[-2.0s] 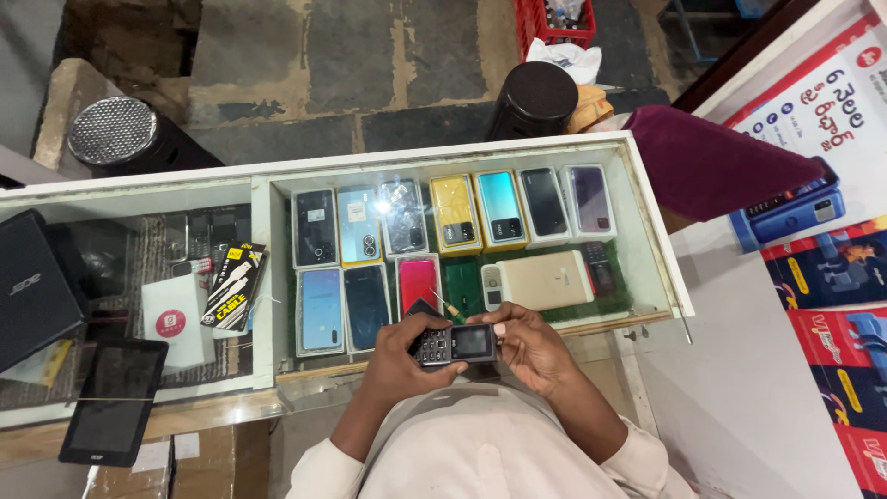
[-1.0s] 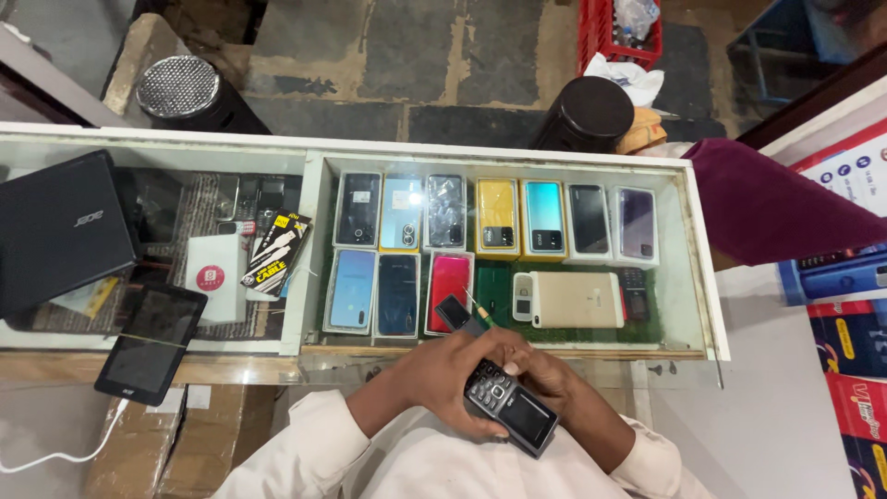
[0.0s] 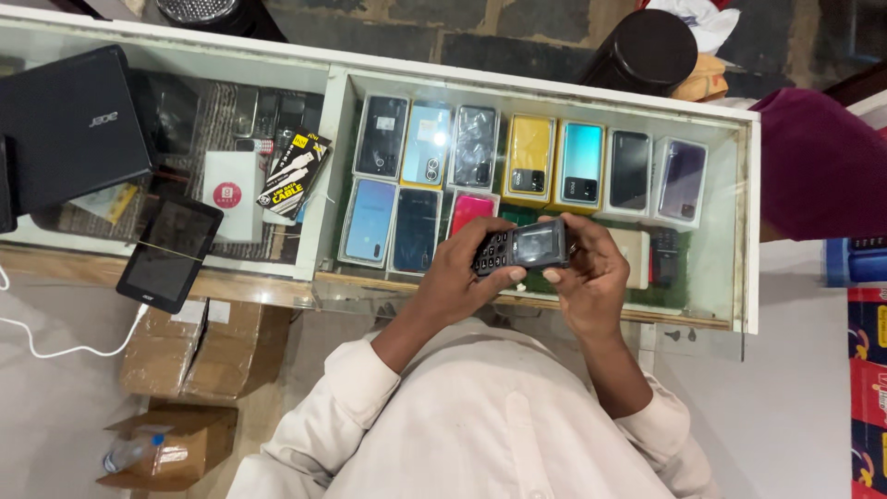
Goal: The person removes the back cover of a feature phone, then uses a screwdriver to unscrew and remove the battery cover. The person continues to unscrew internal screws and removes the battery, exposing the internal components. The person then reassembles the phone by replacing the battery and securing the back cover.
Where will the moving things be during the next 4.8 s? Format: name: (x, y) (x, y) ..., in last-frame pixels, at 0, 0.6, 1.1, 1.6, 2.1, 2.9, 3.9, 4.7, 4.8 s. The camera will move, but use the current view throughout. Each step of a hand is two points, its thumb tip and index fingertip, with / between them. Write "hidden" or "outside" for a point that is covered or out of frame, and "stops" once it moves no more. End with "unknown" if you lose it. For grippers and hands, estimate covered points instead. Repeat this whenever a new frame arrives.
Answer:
black feature phone body with screen and white keypad board: (524, 249) (523, 252) (520, 255) (520, 262) (525, 265) (537, 277) (523, 285) (521, 250) (519, 240)
black phone front cover with keypad: (521, 248) (515, 250) (513, 252) (508, 261) (442, 229) (417, 230) stops
left hand: (525, 273)/(509, 228) (518, 278)/(502, 225) (517, 284)/(499, 223) (513, 293)/(496, 228) (427, 261)/(454, 215) (418, 241)/(404, 216) (502, 285)/(509, 268) (481, 257)/(493, 243) (483, 257)/(495, 238)
right hand: (545, 270)/(565, 216) (543, 275)/(565, 222) (538, 279)/(563, 224) (537, 288)/(563, 231) (558, 293)/(579, 232) (583, 310)/(599, 243) (597, 248)/(588, 201) (565, 273)/(551, 239) (552, 276)/(542, 244)

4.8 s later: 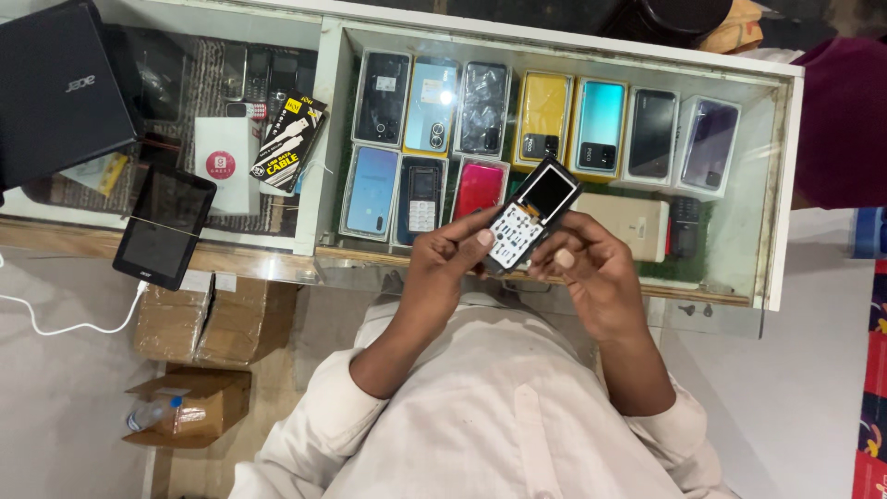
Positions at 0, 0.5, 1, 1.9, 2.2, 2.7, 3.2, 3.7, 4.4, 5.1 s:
black feature phone body with screen and white keypad board: (529, 215) (545, 216) (545, 224) (536, 233) (539, 238) (529, 240) (534, 242) (531, 251) (527, 244) (523, 239)
left hand: (491, 234)/(503, 213) (508, 248)/(519, 231) (513, 252)/(522, 236) (512, 259)/(521, 249) (516, 259)/(519, 247) (508, 260)/(517, 251) (512, 262)/(512, 251) (513, 270)/(517, 267) (502, 259)/(513, 254) (501, 262)/(509, 248)
right hand: (564, 254)/(554, 218) (563, 242)/(557, 223) (566, 247)/(561, 223) (561, 252)/(552, 240) (547, 261)/(543, 249) (549, 257)/(536, 245) (528, 264)/(526, 254) (534, 269)/(525, 260) (555, 257)/(537, 249) (549, 272)/(539, 252)

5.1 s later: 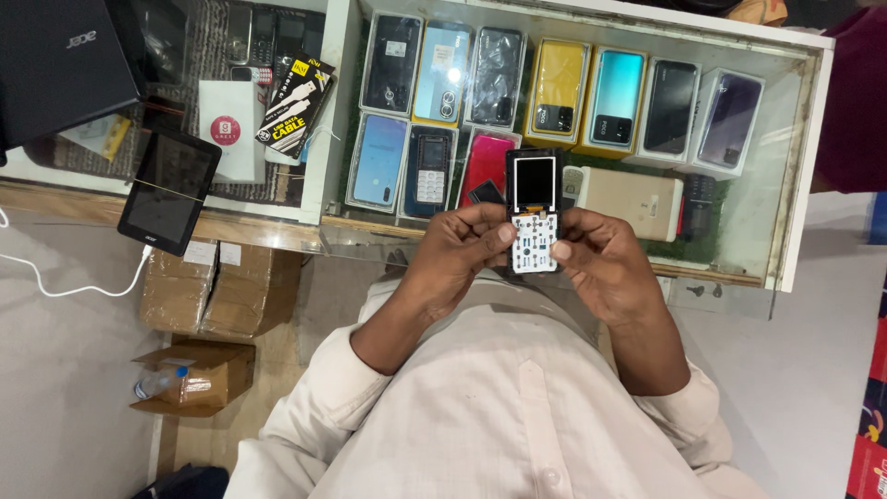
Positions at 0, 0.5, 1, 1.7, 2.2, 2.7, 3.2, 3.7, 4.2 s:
black feature phone body with screen and white keypad board: (534, 211) (532, 208) (519, 192) (521, 232) (510, 288) (517, 313) (516, 305) (525, 331) (526, 306)
left hand: (511, 233)/(519, 220) (508, 233)/(517, 216) (504, 223)/(509, 207) (473, 193)/(503, 192) (514, 267)/(521, 279) (518, 292)/(516, 309) (521, 282)/(521, 296) (537, 306)/(516, 323) (535, 275)/(538, 282)
right hand: (559, 245)/(549, 225) (561, 234)/(546, 217) (555, 246)/(551, 202) (585, 225)/(554, 206) (563, 269)/(548, 259) (573, 285)/(559, 295) (569, 280)/(557, 289) (570, 305)/(566, 318) (574, 265)/(561, 277)

